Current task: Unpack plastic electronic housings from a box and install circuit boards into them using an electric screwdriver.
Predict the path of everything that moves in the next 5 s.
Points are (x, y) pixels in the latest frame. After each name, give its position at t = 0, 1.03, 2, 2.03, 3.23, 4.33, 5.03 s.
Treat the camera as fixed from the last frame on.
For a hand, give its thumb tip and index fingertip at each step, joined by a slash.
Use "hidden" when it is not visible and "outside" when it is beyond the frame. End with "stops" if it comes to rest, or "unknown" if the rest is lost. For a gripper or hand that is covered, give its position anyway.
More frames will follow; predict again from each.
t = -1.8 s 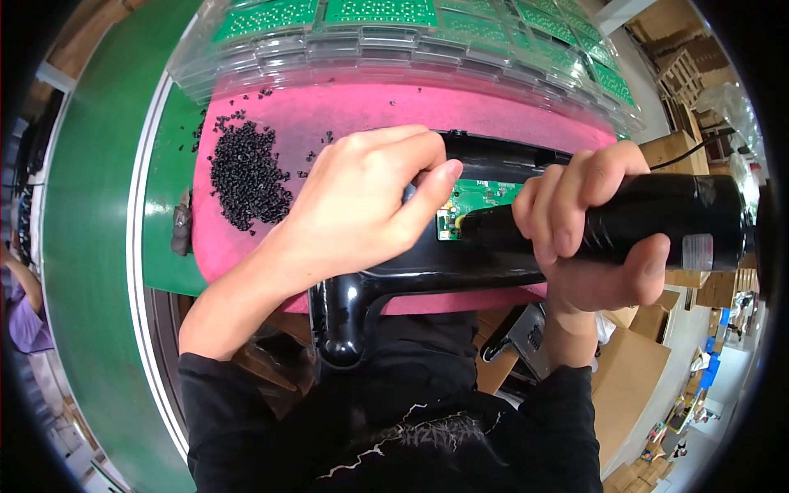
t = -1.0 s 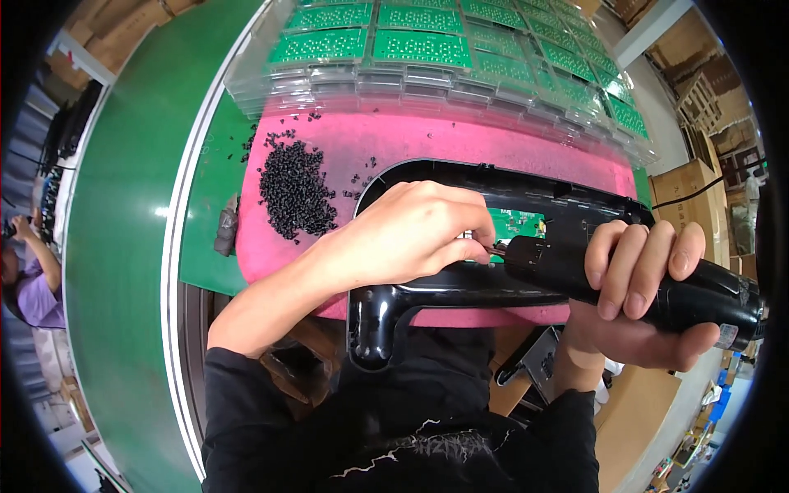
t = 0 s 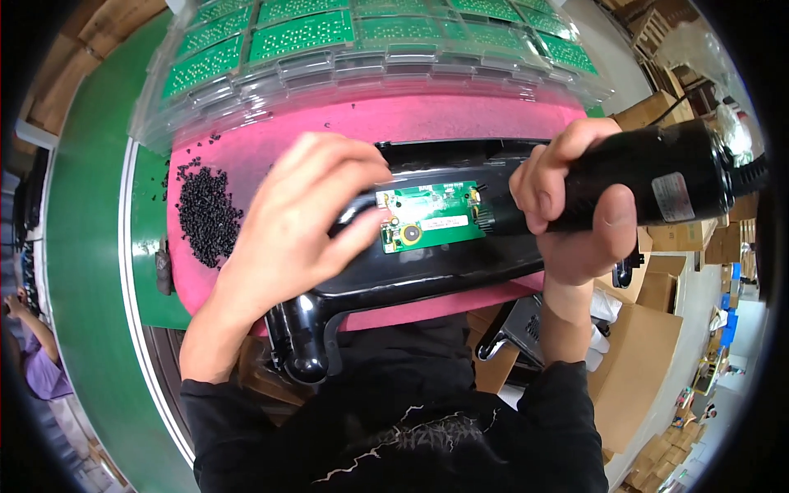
black electric screwdriver: (610, 182) (534, 112) stops
black plastic housing: (432, 228) (159, 100) (67, 331) stops
green circuit board: (432, 214) (146, 242) (75, 343) stops
black plastic housing: hidden (540, 332) (598, 318) (600, 317) (451, 232) (442, 231) (442, 231)
green circuit board: hidden hidden (479, 10) (479, 10) (484, 13) (448, 267) (456, 235)
left hand: (369, 216)/(377, 176) (102, 330)/(91, 313) (84, 298)/(73, 299) (83, 288)/(66, 285) (371, 178)/(358, 160) (404, 302)/(447, 266) (393, 273)/(421, 199)
right hand: (640, 198)/(564, 150) (593, 318)/(608, 311) (582, 339)/(593, 337) (593, 339)/(604, 336) (509, 44)/(507, 27) (489, 277)/(512, 203) (512, 258)/(516, 202)

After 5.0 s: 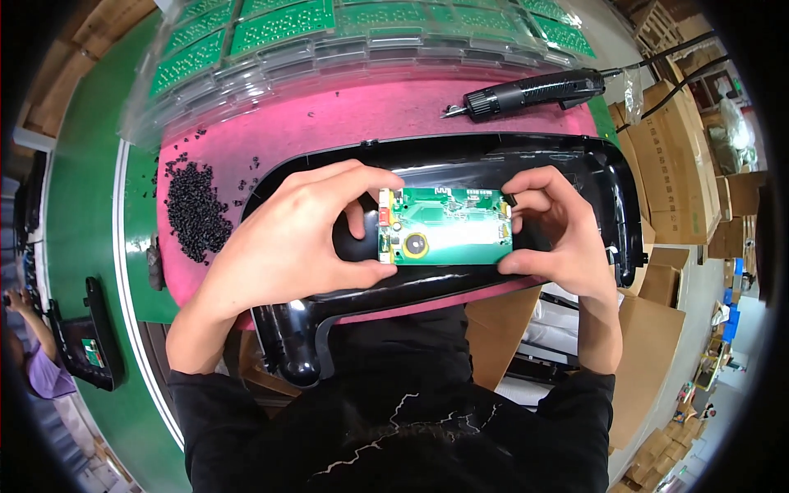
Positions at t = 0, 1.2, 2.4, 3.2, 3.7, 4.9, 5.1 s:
black electric screwdriver: (530, 94) (530, 94) (532, 75) (597, 254) (570, 297) (599, 187) (592, 182)
green circuit board: (445, 227) (420, 216) (431, 212) stops
left hand: (376, 268)/(403, 192) (362, 256)/(372, 185) (257, 151)/(256, 143) (392, 228)/(397, 215) (395, 234)/(401, 220) (383, 224)/(380, 211) (393, 239)/(389, 221)
right hand: (501, 254)/(507, 193) (477, 239)/(473, 178) (585, 62)/(602, 50) (749, 317)/(741, 201) (696, 404)/(724, 282) (649, 203)/(586, 121) (637, 191)/(569, 120)

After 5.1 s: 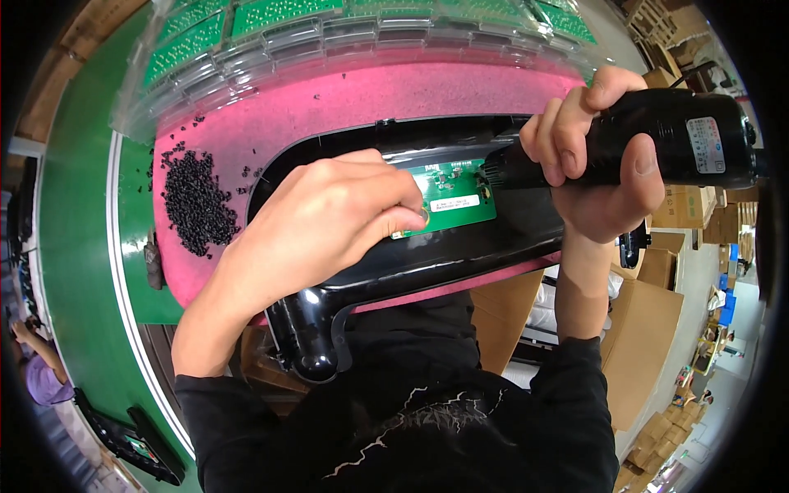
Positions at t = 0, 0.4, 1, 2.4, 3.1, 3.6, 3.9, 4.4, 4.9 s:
black electric screwdriver: (613, 145) (601, 112) (596, 235) (496, 112) (563, 207) (513, 208) (491, 232) (553, 237) (638, 204)
left hand: (409, 217)/(403, 199) (402, 221)/(400, 201) (430, 230)/(418, 216) (374, 164)/(373, 154) (415, 208)/(411, 187) (393, 179)/(381, 170) (394, 180)/(382, 166) (414, 219)/(405, 198) (397, 243)/(412, 167)
right hand: (657, 149)/(588, 88) (618, 104)/(549, 59) (739, 334)/(738, 198) (540, 118)/(430, 58) (733, 341)/(712, 153) (666, 282)/(537, 133) (562, 327)/(469, 148) (718, 356)/(678, 166) (722, 243)/(651, 127)

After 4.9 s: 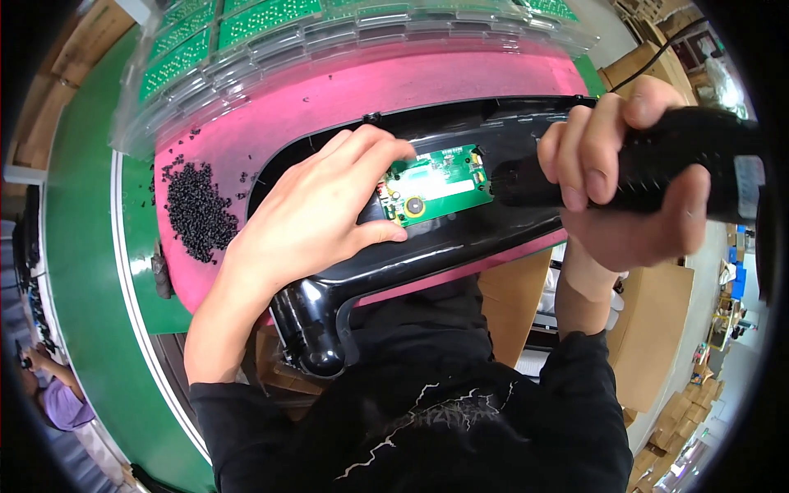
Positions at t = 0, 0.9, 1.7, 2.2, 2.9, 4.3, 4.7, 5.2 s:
black electric screwdriver: (629, 166) (616, 128) (549, 59) stops
black plastic housing: (438, 197) (438, 197) (478, 175) (470, 187) hidden (75, 328) (71, 392) (71, 392)
green circuit board: (436, 186) (436, 186) (448, 169) (421, 192) (95, 292) hidden (77, 407) (77, 407)
black plastic housing: hidden hidden hidden hidden hidden (560, 326) (564, 328) (665, 327)
left hand: (399, 234)/(408, 158) (401, 222)/(413, 156) (340, 128)/(337, 116) (337, 161)/(321, 153) (101, 354)/(91, 338) (59, 258)/(44, 243) (326, 216)/(338, 208) (566, 387)/(605, 324)
right hand: (722, 201)/(635, 90) (637, 106)/(569, 74) unknown

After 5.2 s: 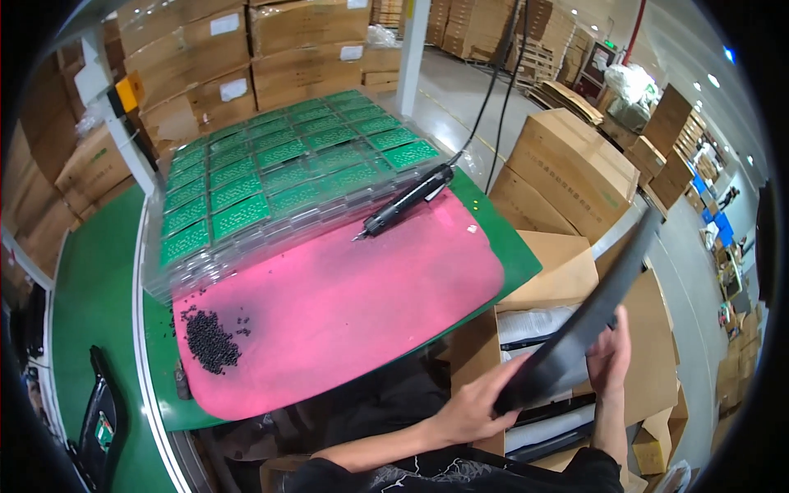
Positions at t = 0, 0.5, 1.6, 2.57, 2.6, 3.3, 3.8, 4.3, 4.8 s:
black electric screwdriver: (407, 201) (407, 201) (407, 201) (407, 201) (407, 201) (407, 201) (407, 201) (418, 200) (406, 183)
black plastic housing: (579, 327) (381, 312) (381, 312) (381, 312) (381, 312) (381, 312) (370, 312) (359, 313) (359, 313)
green circuit board: hidden hidden (342, 296) (364, 311) (363, 309) (361, 308) (362, 308) (354, 305) (354, 305)
left hand: (515, 417)/(512, 354) (257, 361)/(245, 336) (332, 362)/(333, 287) (337, 352)/(332, 303) (337, 350)/(331, 301) (339, 342)/(329, 299) (340, 347)/(331, 298) (247, 332)/(237, 306) (245, 322)/(247, 313)
right hand: (611, 353)/(606, 306) (435, 301)/(446, 288) (350, 263)/(334, 258) (410, 325)/(395, 280) (408, 321)/(393, 278) (404, 315)/(389, 277) (409, 314)/(393, 274) (448, 188)/(447, 165) (414, 155)/(439, 145)

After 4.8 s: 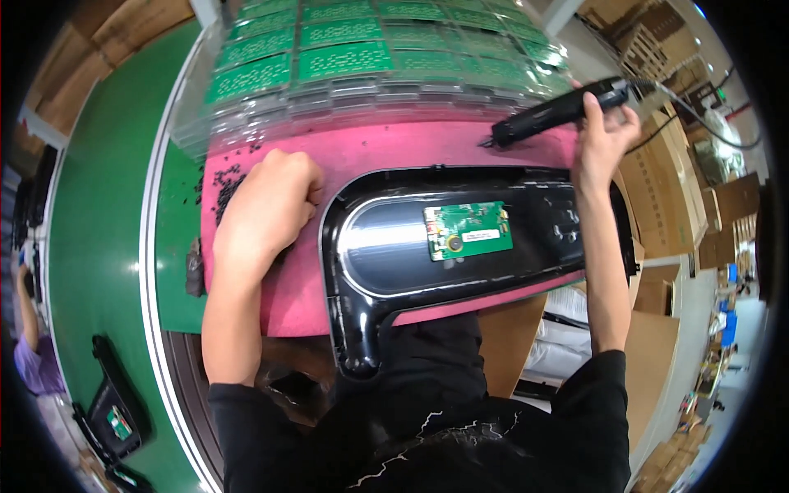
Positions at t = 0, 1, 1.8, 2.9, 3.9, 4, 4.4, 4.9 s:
black electric screwdriver: (558, 112) (618, 222) (622, 215) (606, 163) (595, 206) (598, 191) (566, 161) (555, 150)
left hand: (303, 206)/(309, 194) (426, 213)/(430, 201) (441, 234)/(447, 213) (426, 258)/(417, 249) (429, 231)/(429, 216) (425, 224)/(424, 209) (423, 214)/(398, 214) (418, 227)/(412, 218)
right hand: (585, 90)/(606, 96) (726, 258)/(686, 172) (713, 262)/(667, 164) (610, 158)/(561, 136) (679, 249)/(603, 156) (666, 222)/(581, 144) (577, 167)/(504, 133) (536, 166)/(485, 137)

